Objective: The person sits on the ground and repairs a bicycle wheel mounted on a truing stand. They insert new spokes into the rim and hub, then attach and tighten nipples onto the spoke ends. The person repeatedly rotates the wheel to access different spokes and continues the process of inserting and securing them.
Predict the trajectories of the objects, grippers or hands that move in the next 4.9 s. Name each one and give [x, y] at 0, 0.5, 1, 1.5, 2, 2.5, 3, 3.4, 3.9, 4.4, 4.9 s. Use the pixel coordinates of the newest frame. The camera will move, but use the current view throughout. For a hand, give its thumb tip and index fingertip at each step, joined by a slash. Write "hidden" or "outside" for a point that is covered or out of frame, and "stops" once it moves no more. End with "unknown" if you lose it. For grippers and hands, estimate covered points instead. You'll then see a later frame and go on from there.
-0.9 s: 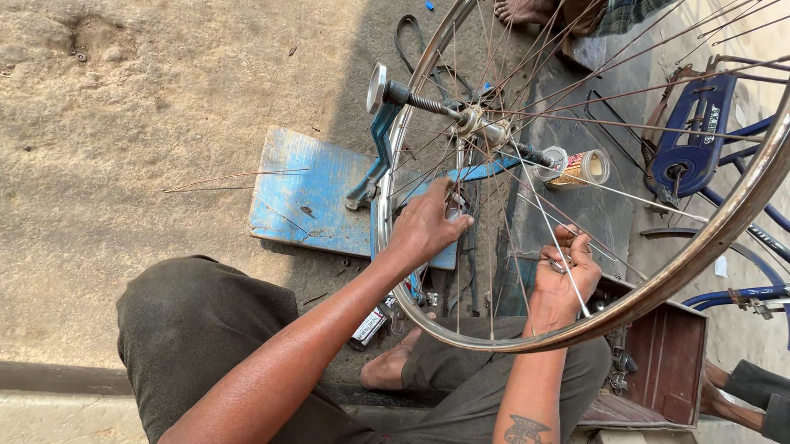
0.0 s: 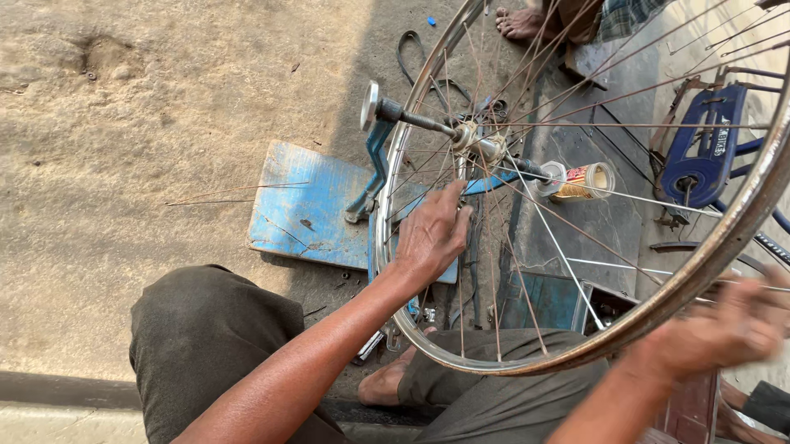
new silver spoke: [654, 271] [511, 115] [510, 103] [356, 80] [391, 103] [396, 101] [421, 107] [433, 125] [477, 144] [512, 181] [592, 214]
left hand: [472, 204]/[464, 177] [537, 90]/[576, 92] [457, 83]/[476, 70] [384, 83]/[381, 80] [426, 110]/[424, 110] [431, 111]/[430, 111] [454, 121]/[455, 123] [457, 127]/[460, 132] [425, 93]/[429, 86] [440, 152]/[447, 142] [418, 194]/[421, 189]
right hand: [700, 267]/[696, 263] [603, 201]/[626, 169] [649, 231]/[670, 214] [721, 366]/[691, 321] [640, 397]/[615, 363] [636, 377]/[603, 377] [549, 236]/[551, 225] [510, 174]/[513, 169] [540, 223]/[544, 223] [536, 215]/[531, 202] [543, 185]/[545, 196]

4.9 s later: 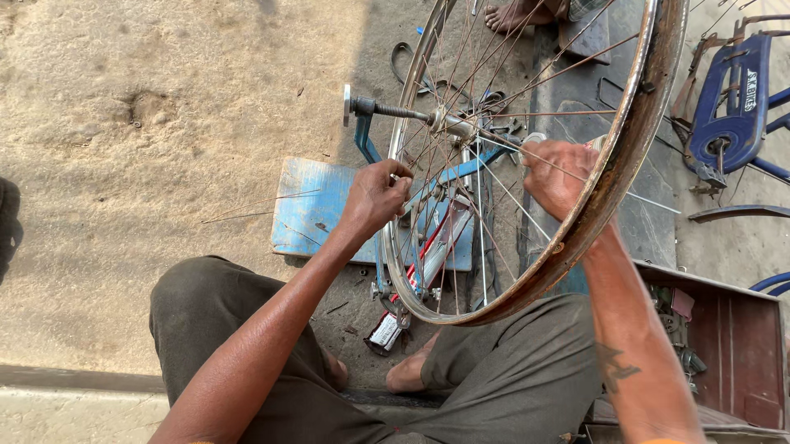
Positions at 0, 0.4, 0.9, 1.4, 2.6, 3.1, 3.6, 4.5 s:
new silver spoke: [578, 176] [467, 214] [454, 218] [454, 216] [450, 221] stops
left hand: [409, 180]/[412, 177] [433, 219]/[433, 226] [444, 210]/[424, 199] [457, 211]/[449, 212] [452, 231]/[440, 230] [457, 225]/[443, 229] [464, 221]/[449, 231] [456, 222]/[453, 228]
right hand: [525, 156]/[531, 166] [471, 226]/[466, 228] [456, 226]/[453, 223] [444, 229]/[453, 224] [460, 248]/[451, 255] [426, 267]/[425, 262] [433, 268]/[434, 269] [424, 273]/[422, 267]

